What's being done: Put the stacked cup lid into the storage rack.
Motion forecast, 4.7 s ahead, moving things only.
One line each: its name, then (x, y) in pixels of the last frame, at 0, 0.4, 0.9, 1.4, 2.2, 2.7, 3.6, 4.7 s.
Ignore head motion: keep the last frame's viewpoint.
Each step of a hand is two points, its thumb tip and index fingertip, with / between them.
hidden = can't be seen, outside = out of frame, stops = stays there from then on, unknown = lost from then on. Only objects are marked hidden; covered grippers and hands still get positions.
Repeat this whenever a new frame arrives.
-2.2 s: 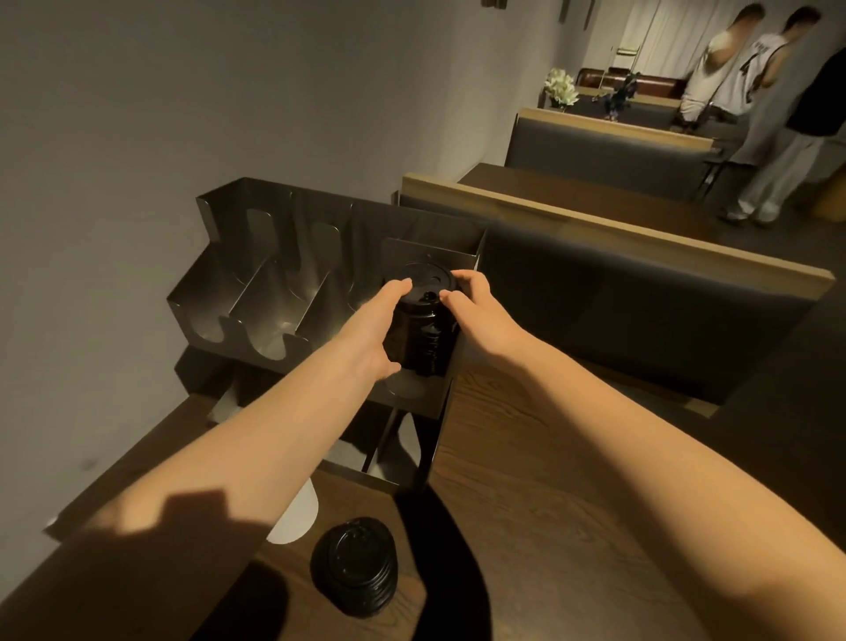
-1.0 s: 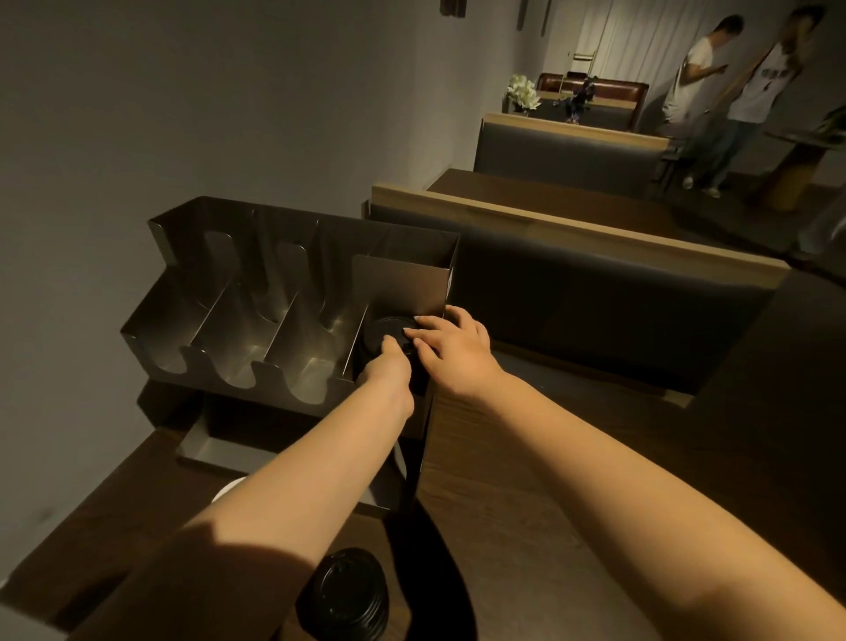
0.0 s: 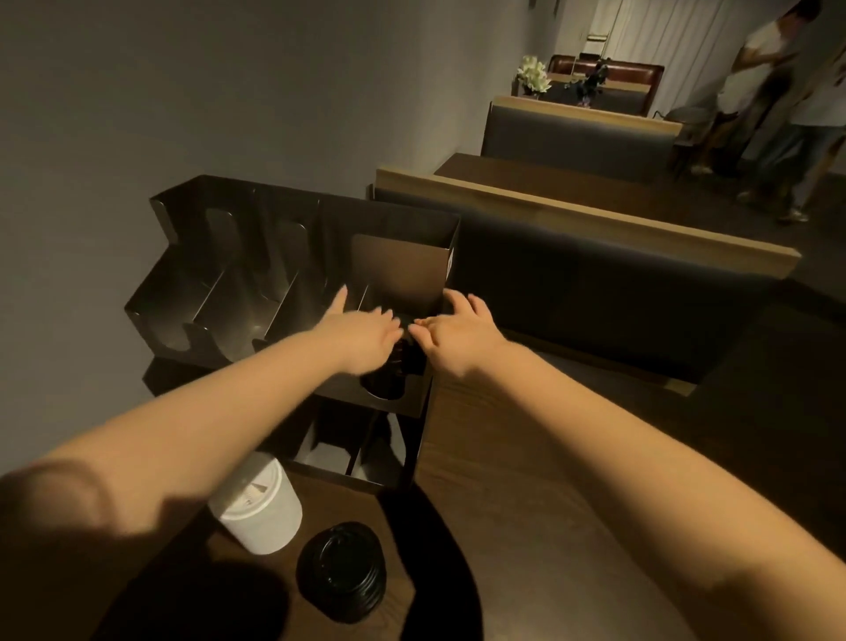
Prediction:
ribbed stack of black cup lids: (346, 571) (346, 571) (346, 571) (346, 571) (341, 532) (289, 356) (320, 302) (317, 336)
left hand: (394, 325)/(398, 308) (381, 325)/(387, 298) (333, 349)/(317, 327) (355, 498)/(319, 507) (339, 478)/(336, 514) (274, 310)/(275, 329) (313, 281)/(309, 314) (308, 326)/(298, 330)
right hand: (414, 321)/(406, 318) (389, 320)/(380, 321) (365, 370)/(355, 360) (341, 530)/(356, 538) (343, 480)/(342, 494) (301, 303)/(275, 322) (342, 288)/(336, 277) (331, 325)/(330, 314)

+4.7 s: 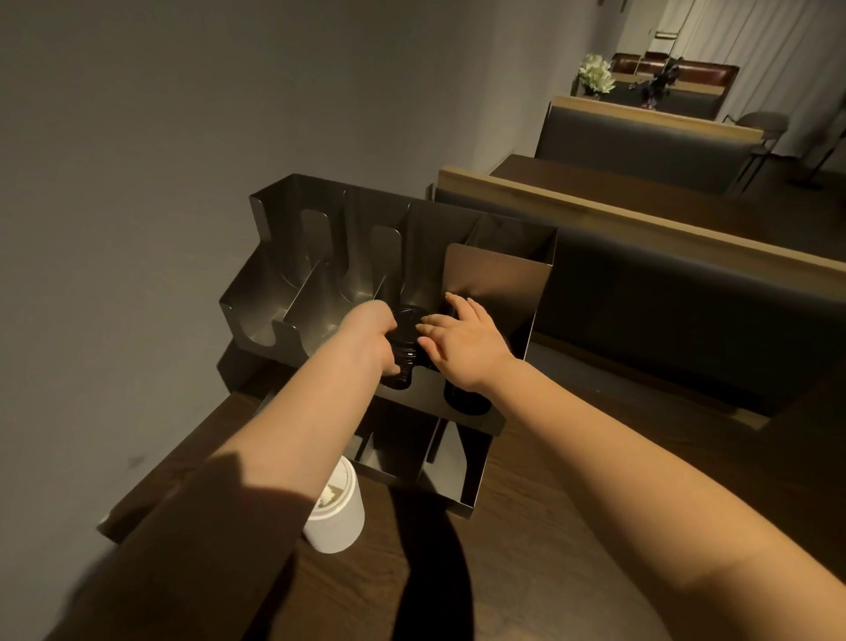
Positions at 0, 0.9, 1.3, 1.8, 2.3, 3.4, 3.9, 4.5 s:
ribbed stack of black cup lids: (404, 344) (389, 356) stops
stack of white cup lids: (334, 506) (334, 506) (334, 506) (334, 506) (322, 506) (301, 269) (311, 278) (321, 311)
left hand: (399, 334)/(385, 336) (371, 288)/(386, 305) (325, 388)/(308, 401) (319, 454)/(304, 466) (323, 462)/(323, 486) (302, 224)/(310, 249) (307, 239)/(314, 261) (309, 274)/(305, 260)
right hand: (419, 334)/(414, 321) (399, 301)/(417, 319) (316, 435)/(343, 443) (323, 463)/(342, 479) (333, 472)/(326, 497) (315, 214)/(317, 236) (322, 228)/(313, 248) (344, 267)/(350, 266)

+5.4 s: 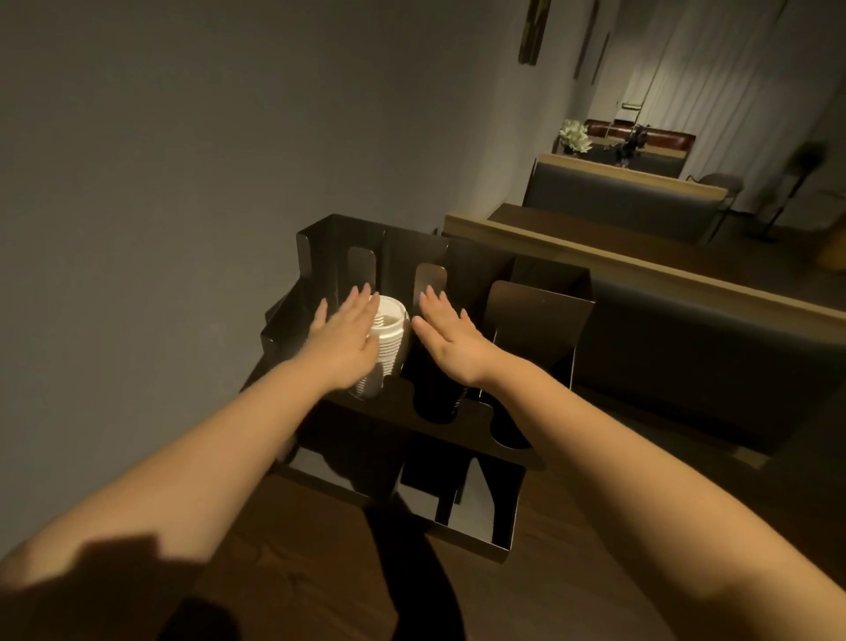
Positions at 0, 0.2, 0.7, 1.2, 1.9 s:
left hand: (374, 330)/(380, 289) (417, 346)/(457, 296) (425, 368)/(456, 342) (443, 347)/(482, 312) (497, 373)/(529, 373)
right hand: (414, 319)/(416, 295) (460, 331)/(457, 303) (462, 374)/(452, 354) (516, 350)/(501, 329) (551, 397)/(532, 369)

